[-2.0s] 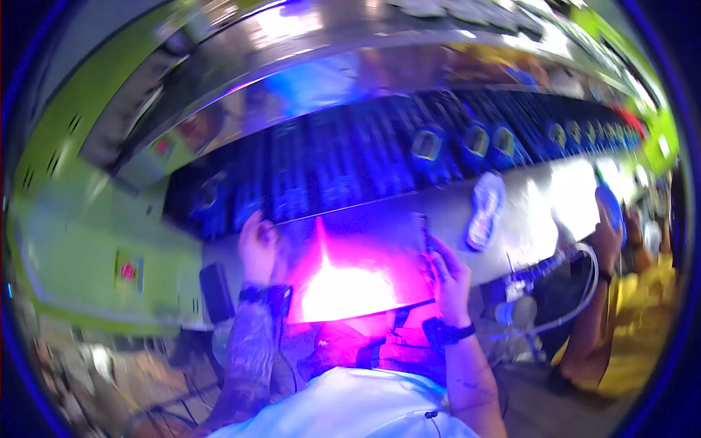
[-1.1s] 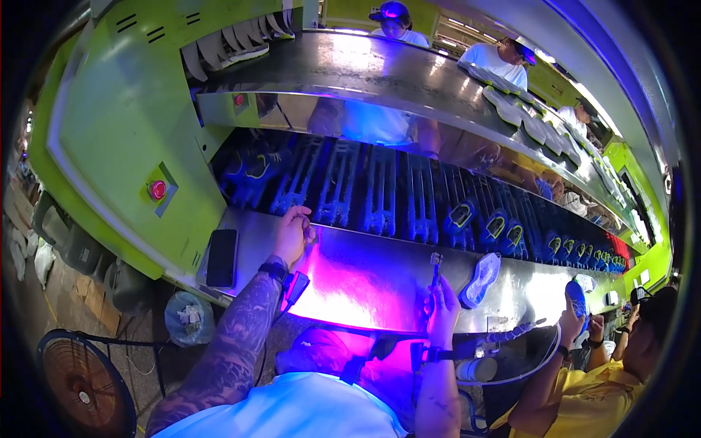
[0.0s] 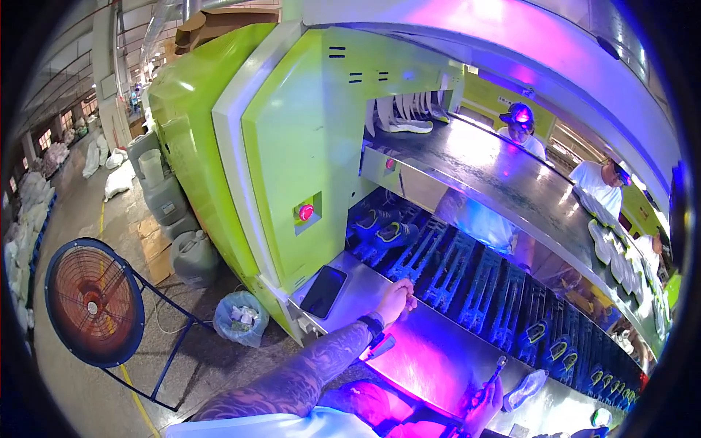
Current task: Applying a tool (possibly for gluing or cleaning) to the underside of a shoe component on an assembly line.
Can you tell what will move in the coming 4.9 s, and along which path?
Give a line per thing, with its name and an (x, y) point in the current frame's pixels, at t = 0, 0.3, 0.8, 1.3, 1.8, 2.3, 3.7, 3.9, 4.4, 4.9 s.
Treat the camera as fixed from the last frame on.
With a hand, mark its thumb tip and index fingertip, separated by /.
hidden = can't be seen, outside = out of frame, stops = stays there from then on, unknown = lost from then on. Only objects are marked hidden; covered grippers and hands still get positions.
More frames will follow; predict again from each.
dark-handled glue brush with hose: (494, 376) (495, 374) (493, 376) (493, 374) (494, 374) (493, 370) (486, 372) (487, 373) (479, 375) (478, 379)
blue shoe upper with yellow collar: (394, 233) (394, 233) (394, 233) (394, 233) (394, 233) (394, 233) (394, 233) (394, 233) (394, 233) (420, 244)
left hand: (407, 291)/(411, 291) (407, 290)/(410, 291) (406, 292)/(409, 292) (408, 293)/(414, 292) (406, 290)/(411, 292) (404, 289)/(410, 291) (403, 295)/(409, 297) (400, 294)/(406, 295) (410, 281)/(413, 278) (415, 251)/(419, 235)
right hand: (493, 385)/(493, 379) (483, 388)/(485, 384) (487, 388)/(486, 383) (485, 390)/(489, 384) (480, 391)/(484, 382) (491, 382)/(485, 379) (481, 389)/(480, 381) stops

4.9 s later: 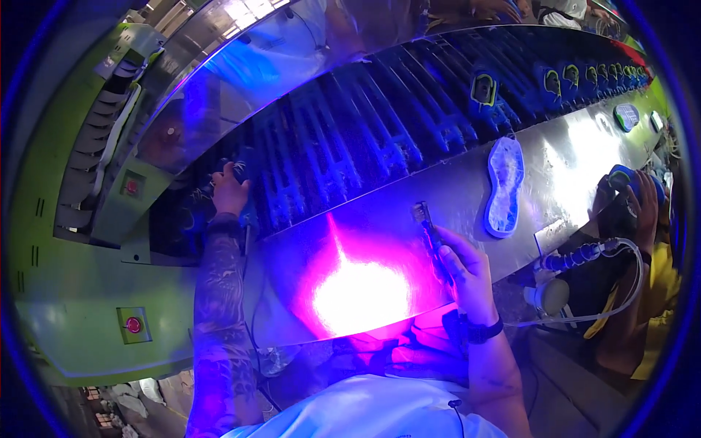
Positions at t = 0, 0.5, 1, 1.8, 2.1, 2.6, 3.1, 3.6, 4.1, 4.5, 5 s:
dark-handled glue brush with hose: (430, 235) (442, 226) (441, 221) (440, 220) (451, 221) (436, 219) (436, 220) (436, 219) (435, 221) (439, 222) (438, 229)
blue shoe upper with yellow collar: (237, 175) (298, 160) (333, 158) stops
left hand: (248, 179)/(233, 165) (306, 173)/(289, 146) (243, 224)/(248, 212) (235, 230)/(240, 220) (245, 227)/(249, 216) (253, 224)/(255, 215) (258, 224)/(259, 216) (260, 224)/(261, 216) (259, 224)/(261, 216) (262, 224)/(263, 217) (270, 219)/(271, 213)
right hand: (443, 249)/(436, 229) (453, 242)/(447, 224) (453, 234)/(444, 215) (449, 237)/(443, 215) (459, 238)/(454, 216) (445, 238)/(440, 216) (445, 237)/(440, 215) (445, 239)/(439, 218) (443, 237)/(439, 216) (447, 238)/(444, 217) (446, 247)/(440, 226)

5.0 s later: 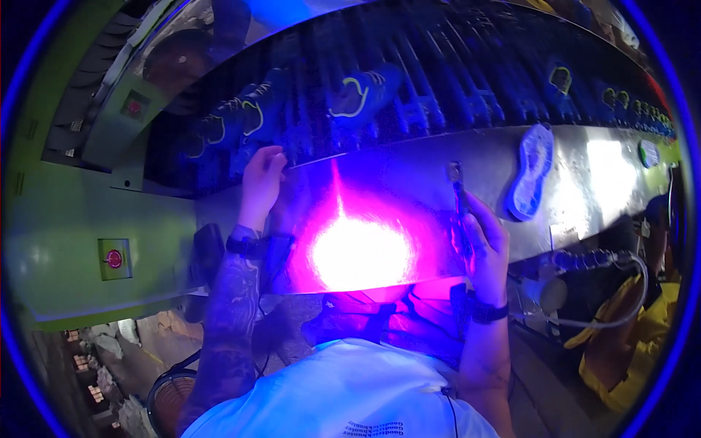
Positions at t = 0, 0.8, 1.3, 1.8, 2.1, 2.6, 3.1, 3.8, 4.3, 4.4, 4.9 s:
dark-handled glue brush with hose: (460, 197) (455, 195) (357, 241) (349, 256) (374, 284) (363, 258) (361, 284) (357, 287) (366, 324) (370, 323) (386, 325)
blue shoe upper with yellow collar: (260, 108) (280, 92) (294, 285) (291, 307) (310, 311) (324, 311) (328, 307) (321, 309) (316, 309) (321, 307) (319, 318)
left hand: (279, 156)/(279, 150) (298, 106)/(272, 76) (333, 304)/(264, 273) (331, 337)/(256, 298) (339, 346)/(309, 339) (344, 373)/(343, 366) (350, 372)/(351, 368) (340, 364)/(340, 354) (329, 356)/(311, 343) (342, 346)/(325, 330) (348, 325)/(297, 303)
right hand: (466, 217)/(462, 194) (462, 218)/(459, 193) (373, 263)/(369, 236) (361, 275)/(358, 250) (395, 306)/(386, 284) (387, 278)/(387, 260) (376, 307)/(374, 286) (369, 307)/(373, 284) (389, 347)/(385, 326) (393, 349)/(388, 327) (405, 358)/(403, 331)

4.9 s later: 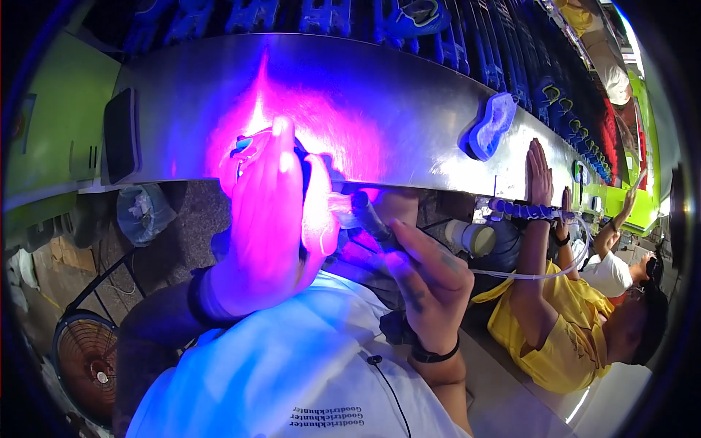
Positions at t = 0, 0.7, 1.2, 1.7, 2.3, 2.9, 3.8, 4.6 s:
dark-handled glue brush with hose: (370, 219) (390, 151) (333, 145) (362, 150) (357, 176) (369, 169) (354, 192) (377, 176)
blue shoe upper with yellow collar: (296, 197) (322, 125) (259, 126) (288, 188) (285, 172) (294, 187) (284, 169) (288, 158)
left hand: (323, 215)/(298, 156) (328, 165)/(321, 42) (259, 182)/(251, 73) (277, 270)/(262, 142) (284, 246)/(267, 113) (291, 267)/(277, 132) (287, 209)/(260, 121) (254, 127)/(272, 114)
right hand: (389, 262)/(395, 226) (417, 192)/(425, 154) (354, 181)/(356, 156) (393, 197)/(396, 156) (376, 217)/(384, 183) (393, 211)/(397, 177) (386, 231)/(381, 198) (416, 214)/(417, 181)

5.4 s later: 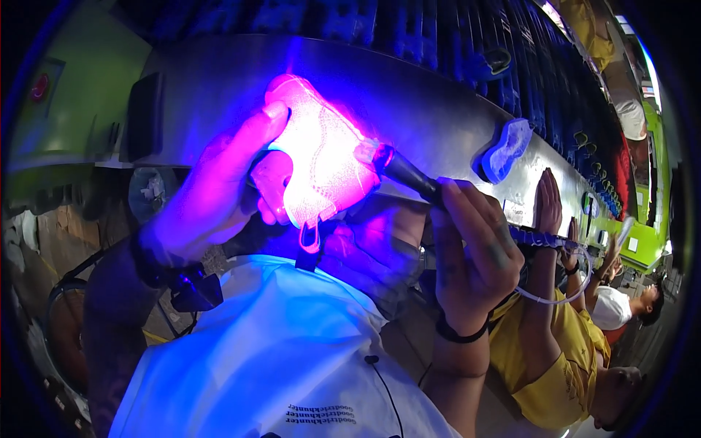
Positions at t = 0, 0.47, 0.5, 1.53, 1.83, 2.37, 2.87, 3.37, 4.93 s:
dark-handled glue brush with hose: (403, 172) (407, 180) (407, 182) (380, 199) (386, 144) (437, 129) (442, 132) (438, 135) (330, 208)
blue shoe upper with yellow collar: (313, 155) (315, 173) (315, 176) (301, 191) (352, 145) (475, 30) (470, 49) stops
blue shoe upper with yellow collar: outside outside outside outside outside outside (400, 13) (439, 29) (439, 29)
blue shoe upper with yellow collar: outside outside outside outside outside outside outside outside (279, 213)
left hand: (269, 104)/(302, 127) (275, 125)/(313, 163) (271, 132)/(311, 168) (290, 194)/(338, 220) (300, 131)/(339, 130) (428, 40)/(431, 8) (399, 17)/outside outside (290, 289)/(294, 285)
right hand: (439, 215)/(446, 181) (448, 209)/(456, 181) (447, 210)/(454, 181) (396, 221)/(402, 195) (407, 174)/(409, 152) (441, 154)/(446, 138) (443, 156)/(446, 139) (435, 158)/(440, 142) (344, 237)/(346, 213)

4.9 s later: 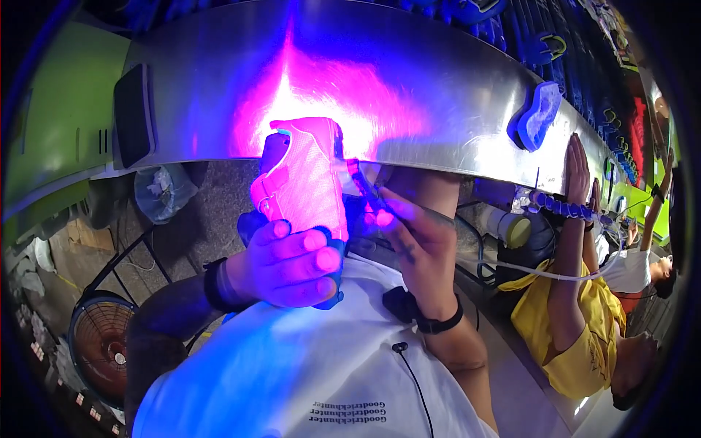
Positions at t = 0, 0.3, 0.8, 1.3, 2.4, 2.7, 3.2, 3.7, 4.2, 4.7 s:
dark-handled glue brush with hose: (365, 188) (362, 171) (374, 214) (405, 230) (391, 133) (417, 121) (424, 155) (418, 214) (409, 187) (426, 181)
blue shoe upper with yellow collar: (303, 197) (297, 195) (299, 192) (324, 190) (322, 97) (318, 155) (326, 159) (331, 163) (322, 148) (315, 133)
left hand: (328, 282)/(335, 281) (320, 279)/(328, 276) (335, 280)/(315, 270) (355, 229)/(321, 163) (324, 157)/(320, 23) (326, 239)/(310, 95) (327, 241)/(321, 101) (344, 192)/(298, 98) (333, 149)/(303, 70) (297, 94)/(290, 66)
right hand: (384, 220)/(384, 193) (380, 203)/(378, 176) (395, 249)/(395, 216) (417, 268)/(423, 232) (403, 174)/(411, 138) (439, 177)/(454, 133) (440, 201)/(451, 159) (427, 241)/(439, 213) (430, 229)/(435, 192) (451, 224)/(459, 189)

